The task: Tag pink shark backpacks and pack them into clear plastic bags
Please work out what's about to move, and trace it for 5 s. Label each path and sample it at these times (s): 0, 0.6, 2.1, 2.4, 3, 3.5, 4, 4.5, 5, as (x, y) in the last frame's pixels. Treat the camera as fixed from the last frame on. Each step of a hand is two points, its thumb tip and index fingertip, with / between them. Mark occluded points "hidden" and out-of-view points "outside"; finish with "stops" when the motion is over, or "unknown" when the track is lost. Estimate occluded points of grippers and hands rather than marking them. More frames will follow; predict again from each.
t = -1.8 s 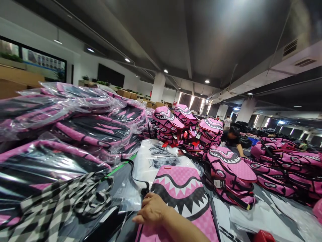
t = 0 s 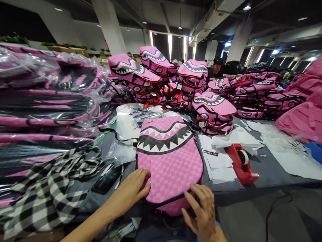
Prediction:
pink shark backpack: (170, 161) (168, 165) (163, 163) (158, 162) (159, 164) stops
white wrapping paper sheet: hidden hidden hidden hidden hidden (207, 194) outside (161, 234) (158, 222)
left hand: (149, 184)/(149, 183) (182, 230)/(184, 221) (161, 224)/(162, 217) unknown
right hand: (188, 210)/(185, 198) (203, 196)/(203, 185) (184, 208)/(184, 199) (185, 199)/(186, 190) unknown

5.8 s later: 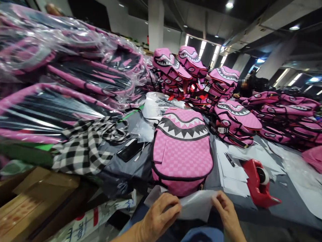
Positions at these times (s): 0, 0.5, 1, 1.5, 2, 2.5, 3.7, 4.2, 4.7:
pink shark backpack: (182, 151) (182, 151) (182, 151) (183, 152) (193, 134) (192, 135) (187, 152) (187, 153) (188, 150)
white wrapping paper sheet: (187, 204) (183, 198) (178, 200) (183, 201) (199, 160) (202, 162) (188, 199) (189, 200) (189, 201)
left hand: (176, 209)/(182, 208) (180, 206)/(184, 202) (164, 209)/(173, 202) (173, 204)/(175, 199) (186, 158)/(184, 156) (186, 164)/(193, 160) (173, 217)/(175, 204) (178, 203)/(177, 194) (178, 205)/(183, 200)
right hand: (212, 196)/(213, 203) (205, 196)/(203, 189) (200, 197)/(195, 198) (199, 195)/(194, 195) (213, 156)/(218, 155) (219, 156)/(222, 161) (204, 199)/(200, 190) (202, 191)/(198, 195) (201, 194)/(202, 202)

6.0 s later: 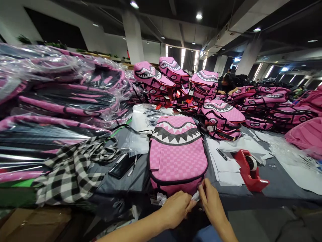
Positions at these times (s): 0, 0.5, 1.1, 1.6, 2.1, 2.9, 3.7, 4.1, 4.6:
white wrapping paper sheet: (186, 198) (190, 200) (181, 204) (181, 205) (190, 201) (201, 194) (199, 198) (200, 195) (202, 193)
left hand: (194, 203)/(190, 212) (195, 207)/(190, 207) (159, 198)/(168, 193) (162, 203)/(172, 196) (198, 208)/(199, 214) (200, 207)/(201, 209) (203, 227)/(196, 214) (198, 208)/(197, 212) (194, 206)/(200, 208)
right hand: (199, 186)/(201, 193) (200, 194)/(199, 191) (193, 203)/(194, 205) (192, 202)/(195, 205) (198, 198)/(195, 200) (257, 171)/(259, 179) (206, 209)/(205, 220) (196, 209)/(191, 217) (188, 204)/(190, 206)

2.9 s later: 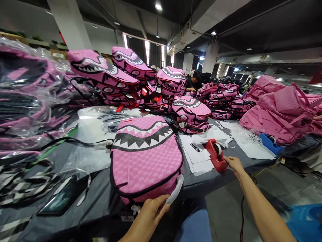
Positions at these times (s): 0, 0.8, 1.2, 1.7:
left hand: (173, 204)/(176, 205) (177, 222)/(171, 212) (172, 206)/(173, 209) (169, 206)/(175, 205)
right hand: (221, 154)/(223, 159) (180, 203)/(181, 213) (171, 208)/(168, 216) (162, 207)/(167, 207)

